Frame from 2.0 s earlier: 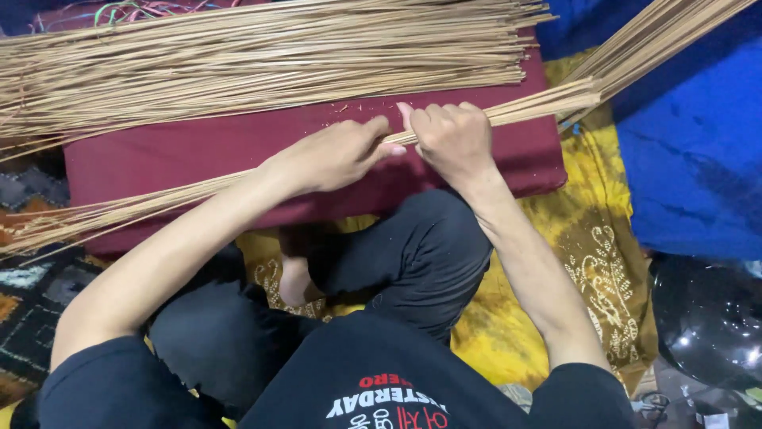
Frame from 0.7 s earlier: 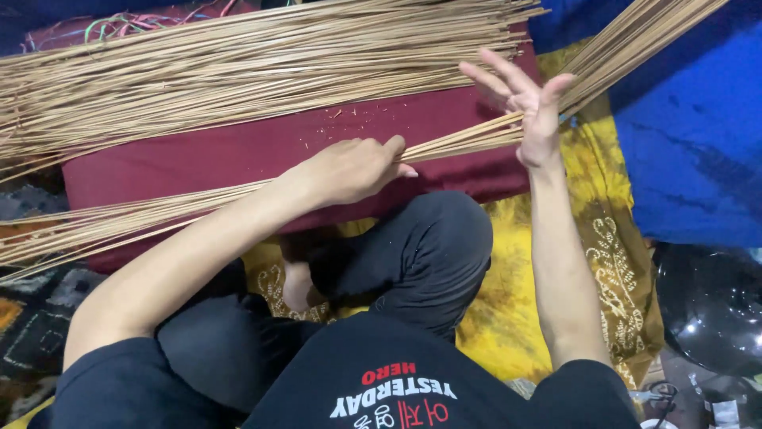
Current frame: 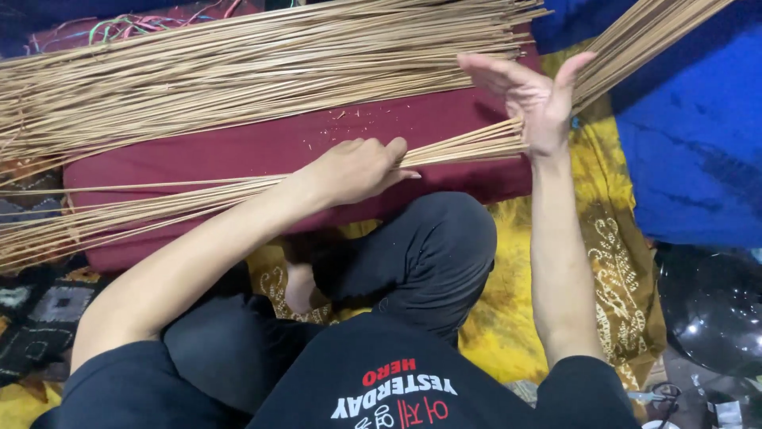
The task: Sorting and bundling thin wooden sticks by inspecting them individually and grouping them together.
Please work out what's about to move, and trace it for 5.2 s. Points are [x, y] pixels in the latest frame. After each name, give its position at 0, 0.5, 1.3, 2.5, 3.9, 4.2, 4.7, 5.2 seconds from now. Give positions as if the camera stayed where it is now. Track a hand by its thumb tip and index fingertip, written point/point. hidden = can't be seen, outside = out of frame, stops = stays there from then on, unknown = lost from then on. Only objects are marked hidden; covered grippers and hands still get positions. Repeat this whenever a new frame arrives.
small bundle of thin wooden sticks: [252, 191] [246, 190] [239, 182] [255, 156] [260, 189] [249, 188] stops
left hand: [414, 176]/[388, 162] [388, 163]/[371, 167] [384, 153]/[367, 154] [338, 136]/[315, 149] [323, 168]/[319, 160] [317, 164]/[313, 164] [310, 176]/[301, 159] [290, 181]/[291, 156]
right hand: [592, 71]/[470, 58] [579, 75]/[466, 73] [537, 87]/[457, 75] [445, 121]/[449, 122] [375, 158]/[380, 151] [369, 158]/[373, 149] [379, 157]/[378, 144] [388, 150]/[386, 142]

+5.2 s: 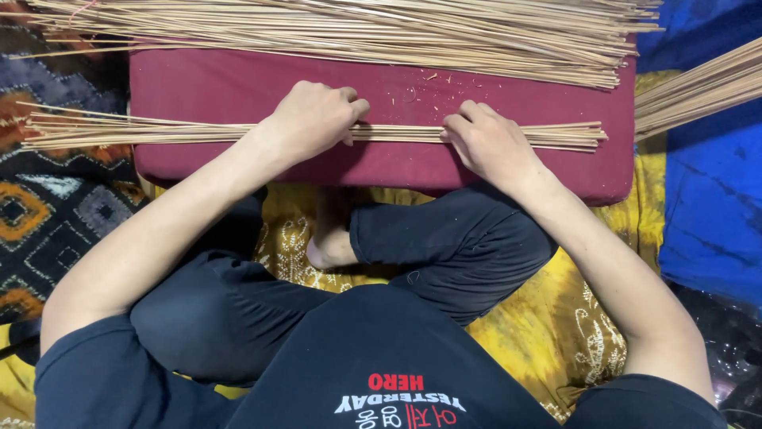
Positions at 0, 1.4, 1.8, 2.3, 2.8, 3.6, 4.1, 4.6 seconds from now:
small bundle of thin wooden sticks: [313, 132] [295, 131] stops
single thin wooden stick: hidden hidden hidden [278, 47] [247, 48] [239, 60] [238, 63] [242, 53]
left hand: [344, 138]/[353, 113] [384, 63]/[385, 52] [374, 52]/[375, 44] [375, 42]/[379, 35] [391, 38]/[386, 32] [378, 62]/[375, 67] [379, 79]/[362, 82] [376, 75]/[377, 72]
right hand: [451, 134]/[450, 126] [452, 75]/[458, 60] [459, 62]/[463, 59] [462, 51]/[461, 46] [469, 31]/[469, 28] [460, 77]/[454, 63] [460, 84]/[453, 78] [467, 79]/[459, 74]

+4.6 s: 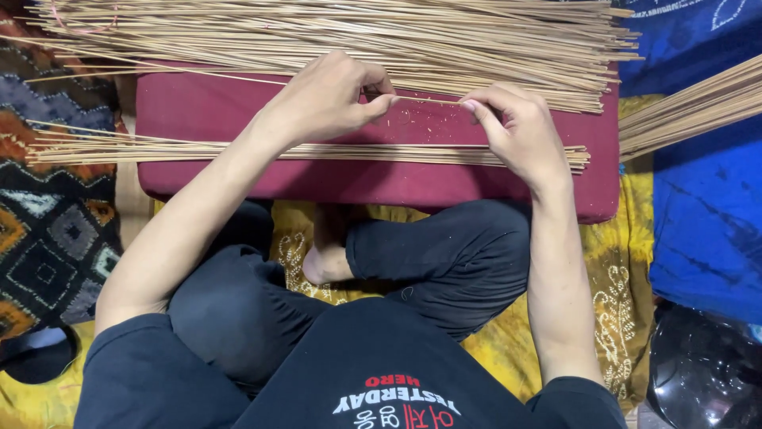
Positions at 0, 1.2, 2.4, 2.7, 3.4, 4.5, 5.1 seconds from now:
single thin wooden stick: [256, 80] [258, 89] [262, 85] [262, 87] [266, 86] [256, 101] [256, 100]
left hand: [382, 101]/[383, 98] [408, 106]/[412, 105] [406, 112]/[403, 113] [405, 112]/[402, 113] [404, 113]/[405, 115] [393, 108]/[407, 114] [398, 106]/[403, 114]
right hand: [468, 106]/[461, 100] [455, 117]/[447, 102] [451, 119]/[443, 106] [452, 119]/[446, 105] [452, 118]/[444, 106] [465, 108]/[457, 109] [465, 111]/[460, 100]

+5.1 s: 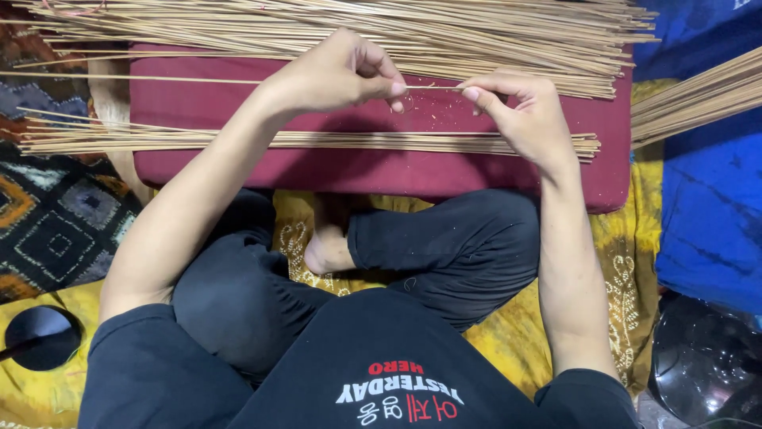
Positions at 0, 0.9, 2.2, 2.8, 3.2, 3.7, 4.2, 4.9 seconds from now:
single thin wooden stick: [250, 82] [255, 58] [248, 85] [246, 82] [248, 86] [246, 83] [244, 75] [244, 83]
left hand: [398, 89]/[403, 98] [418, 97]/[386, 91] [401, 105]/[410, 110] [407, 106]/[404, 114] [402, 108]/[405, 113] [401, 103]/[408, 107] [401, 100]/[398, 108] [404, 102]/[400, 106]
right hand: [468, 95]/[462, 84] [452, 104]/[442, 94] [440, 109]/[427, 96] [441, 105]/[435, 101] [440, 109]/[433, 103] [436, 108]/[430, 105] [443, 111]/[429, 98] [433, 106]/[428, 104]

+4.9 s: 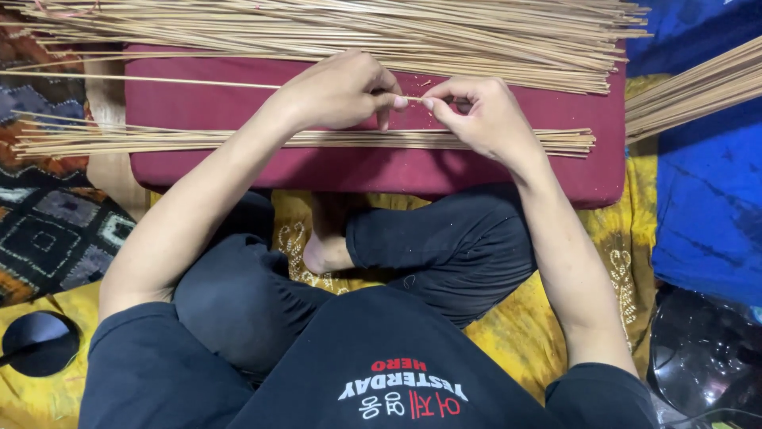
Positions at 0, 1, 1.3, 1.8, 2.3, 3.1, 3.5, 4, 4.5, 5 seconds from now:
left hand: [400, 101]/[396, 106] [399, 101]/[392, 114] [405, 96]/[374, 102] [401, 104]/[392, 105] [397, 102]/[386, 103] [399, 101]/[387, 106] [401, 100]/[405, 98] [398, 99]/[395, 101] [405, 105]/[409, 112] [401, 106]/[414, 112]
right hand: [429, 105]/[424, 104] [427, 108]/[417, 100] [426, 100]/[424, 100] [428, 104]/[417, 100] [438, 106]/[423, 98] [442, 103]/[429, 96] [440, 102]/[426, 94] [454, 99]/[441, 96] [444, 108]/[432, 107] [449, 107]/[438, 104]

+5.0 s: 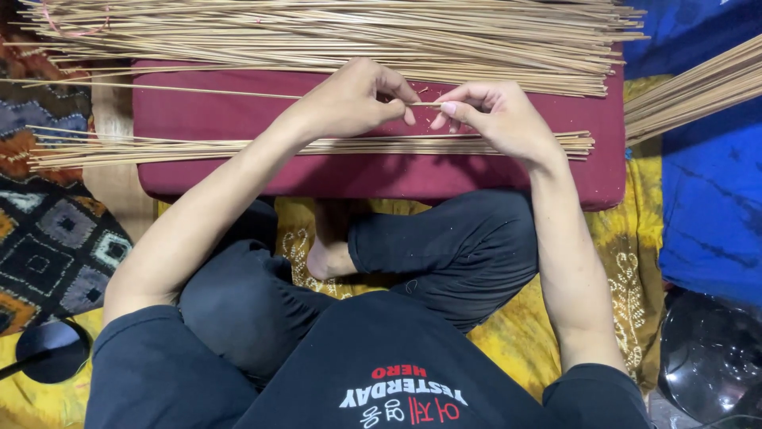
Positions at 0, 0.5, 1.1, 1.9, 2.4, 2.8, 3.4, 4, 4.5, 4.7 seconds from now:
single thin wooden stick: [240, 93] [241, 100] [242, 81] [241, 83] [241, 79] [240, 71] [241, 74] [242, 74] [258, 84] [269, 77]
left hand: [398, 110]/[411, 116] [398, 111]/[412, 116] [401, 102]/[405, 99] [408, 104]/[397, 102] [406, 104]/[390, 102] [406, 103]/[386, 98] [400, 103]/[391, 97] [399, 99]/[400, 87] [398, 82]/[399, 83] [392, 72]/[393, 77]
right hand: [446, 110]/[434, 108] [448, 111]/[436, 109] [458, 97]/[446, 103] [453, 100]/[442, 105] [447, 102]/[436, 107] [445, 103]/[434, 109] [447, 104]/[433, 106] [455, 100]/[443, 100] [497, 61]/[482, 69] [526, 53]/[510, 55]

